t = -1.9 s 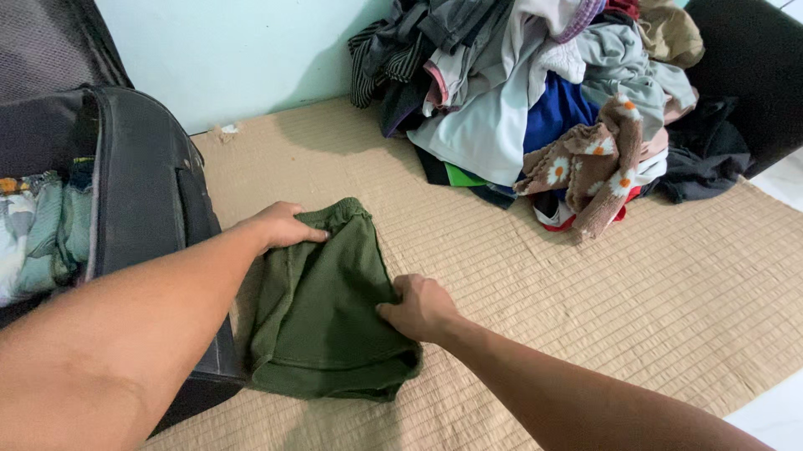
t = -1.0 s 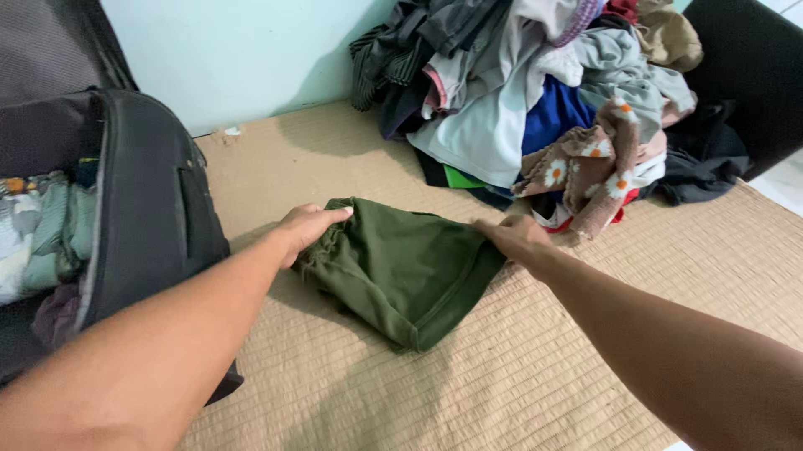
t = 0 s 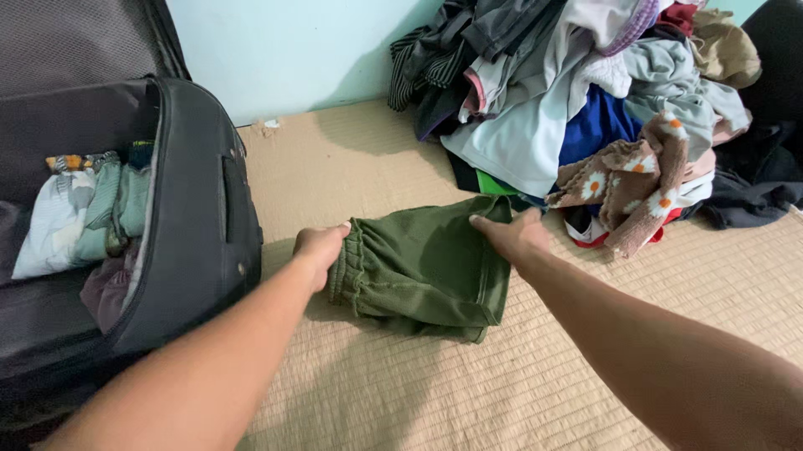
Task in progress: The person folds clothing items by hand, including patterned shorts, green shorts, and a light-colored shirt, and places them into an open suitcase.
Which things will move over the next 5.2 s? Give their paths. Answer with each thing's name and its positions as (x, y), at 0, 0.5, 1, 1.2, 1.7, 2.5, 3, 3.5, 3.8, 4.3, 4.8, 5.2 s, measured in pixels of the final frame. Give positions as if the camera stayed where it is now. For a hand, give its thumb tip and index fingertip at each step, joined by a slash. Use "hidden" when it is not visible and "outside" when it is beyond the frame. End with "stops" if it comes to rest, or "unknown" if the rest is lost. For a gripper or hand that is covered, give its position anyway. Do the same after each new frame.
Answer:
olive green shorts: (420, 268) (426, 267) (425, 262) (428, 266) (422, 269) (423, 277) (426, 284) (423, 293) (425, 291) (427, 284) (431, 274) (434, 274)
left hand: (350, 223)/(349, 235) (353, 225)/(353, 241) (356, 224)/(343, 244) (378, 262)/(359, 262) (359, 276)/(359, 275) (354, 304)/(353, 292) (353, 303)/(344, 306) (331, 302)/(330, 309) (333, 305)/(324, 312) (363, 247)/(346, 216) (388, 262)/(367, 229) (372, 239)/(345, 234)
right hand: (479, 223)/(528, 222) (485, 195)/(484, 211) (479, 222)/(487, 228) (478, 283)/(487, 285) (483, 262)/(511, 275) (470, 305)/(485, 309) (460, 327)/(465, 324) (492, 327)/(507, 327) (497, 347)/(508, 363) (477, 245)/(484, 253) (462, 243)/(480, 217) (489, 225)/(525, 220)

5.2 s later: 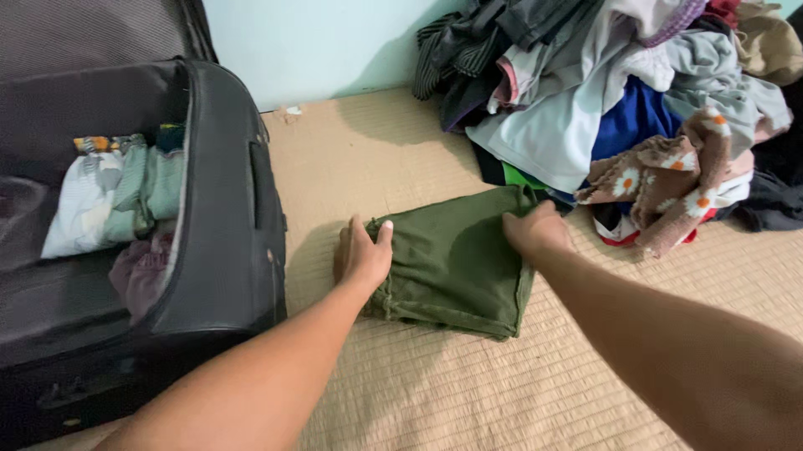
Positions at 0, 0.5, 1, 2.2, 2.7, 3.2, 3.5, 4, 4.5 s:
left hand: (389, 227)/(361, 221) (388, 238)/(360, 232) (386, 236)/(358, 231) (377, 251)/(354, 251) (374, 251)/(357, 228) (404, 266)/(396, 234) (407, 254)/(402, 230) (405, 250)/(395, 220) (405, 258)/(392, 226)
right hand: (505, 216)/(541, 212) (477, 191)/(485, 188) (522, 198)/(529, 214) (512, 222)/(540, 216) (480, 237)/(487, 214) (446, 342)/(450, 315) (458, 357)/(465, 346) (442, 268)/(442, 246) (447, 248)/(464, 211)

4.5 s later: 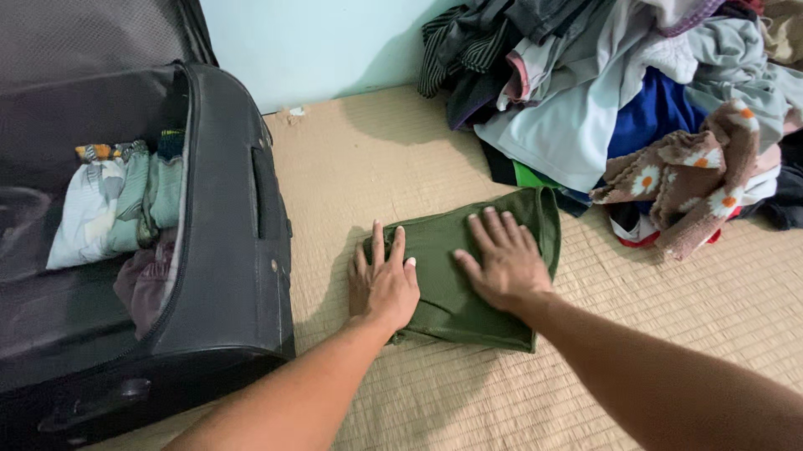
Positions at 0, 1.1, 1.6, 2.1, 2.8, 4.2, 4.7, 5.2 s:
olive green shorts: (458, 269) (458, 273) (453, 270) (455, 260) (456, 265) (421, 267) (421, 267) (416, 272)
left hand: (411, 263)/(398, 228) (395, 270)/(391, 268) (386, 261)/(393, 269) (381, 263)/(372, 244) (366, 255)/(369, 246) (335, 295)/(341, 267) (369, 241)/(362, 236) (387, 272)/(365, 239)
right hand: (456, 252)/(472, 212) (518, 254)/(533, 256) (516, 255)/(503, 242) (525, 246)/(520, 233) (547, 234)/(528, 240) (489, 297)/(480, 280) (462, 273)/(469, 273) (413, 271)/(422, 237)

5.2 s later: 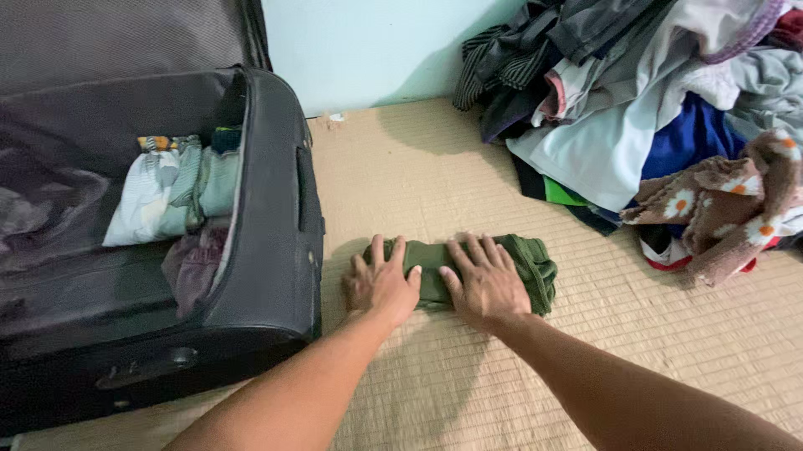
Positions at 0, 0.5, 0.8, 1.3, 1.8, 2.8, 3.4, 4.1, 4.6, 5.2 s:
olive green shorts: (445, 272) (453, 273) (454, 270) (513, 252) (521, 273) (496, 286) (491, 279) (472, 242) (450, 253) (417, 220)
left hand: (417, 270)/(399, 238) (403, 257)/(363, 271) (412, 237)/(376, 246) (528, 195)/(480, 184) (499, 260)/(482, 249) (494, 272)/(468, 273) (482, 281)/(479, 281) (463, 227)/(460, 237) (445, 217)/(428, 239) (408, 177)/(388, 203)
right hand: (443, 270)/(453, 240) (467, 264)/(471, 231) (451, 296)/(465, 253) (490, 234)/(490, 241) (524, 278)/(506, 294) (516, 258)/(560, 273) (496, 272)/(495, 276) (493, 226)/(486, 236) (472, 239)/(467, 244) (440, 207)/(437, 216)

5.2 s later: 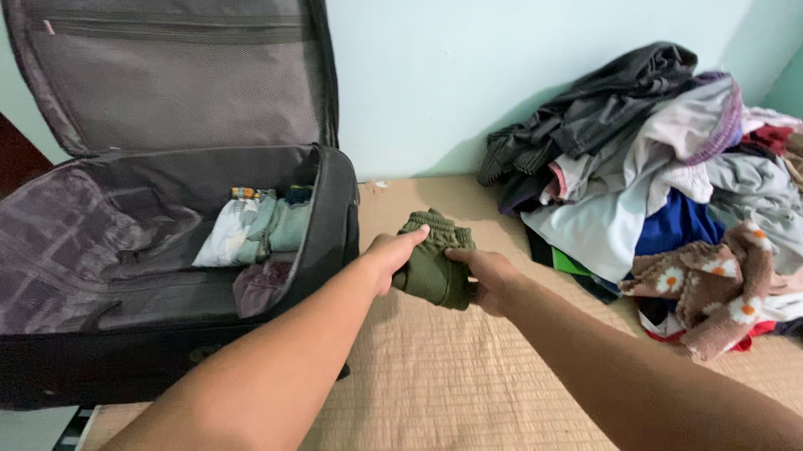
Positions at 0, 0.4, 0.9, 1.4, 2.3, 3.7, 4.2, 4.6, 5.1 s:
olive green shorts: (433, 261) (336, 198) (251, 228) (316, 269) (310, 284) (294, 289) (279, 284) hidden hidden
left hand: (427, 225)/(411, 247) (331, 160)/(339, 184) (243, 194)/(258, 214) (304, 248)/(300, 271) (316, 257)/(305, 257) (291, 249)/(286, 244) (291, 191)/(294, 186) (429, 189)/(430, 190) (538, 185)/(534, 184)
right hand: (450, 250)/(450, 259) (363, 185)/(373, 193) (278, 217)/(298, 211) (353, 258)/(354, 255) (313, 264)/(328, 246) (278, 282)/(290, 248) (360, 206)/(375, 195) (508, 220)/(507, 220) (644, 163)/(639, 164)

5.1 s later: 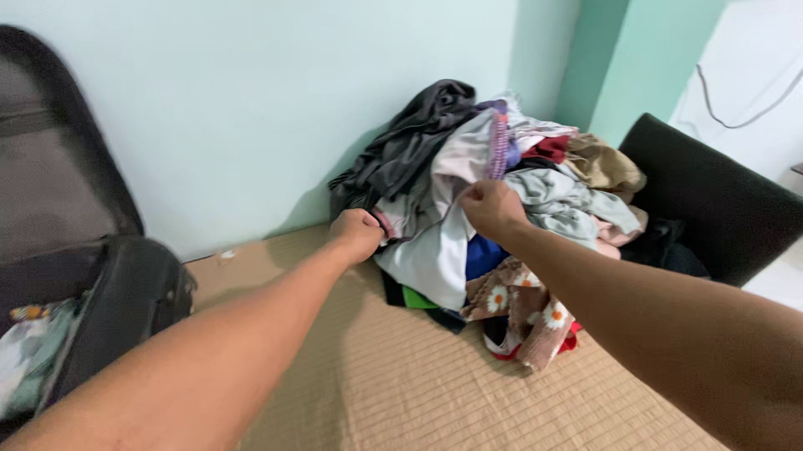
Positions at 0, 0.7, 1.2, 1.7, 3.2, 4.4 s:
light grey shorts with purple waistband: (462, 163) (469, 152) (470, 158) (415, 162) (314, 361) (304, 286)
left hand: (379, 231)/(377, 230) (461, 195)/(446, 185) (457, 150)/(467, 158) (377, 90)/(398, 106) (275, 361)/(283, 331) (145, 202)/(154, 197)
right hand: (465, 197)/(464, 197) (505, 123)/(489, 131) (515, 128)/(497, 133) (469, 155)/(466, 174) (357, 330)/(350, 326) (392, 204)/(404, 199)

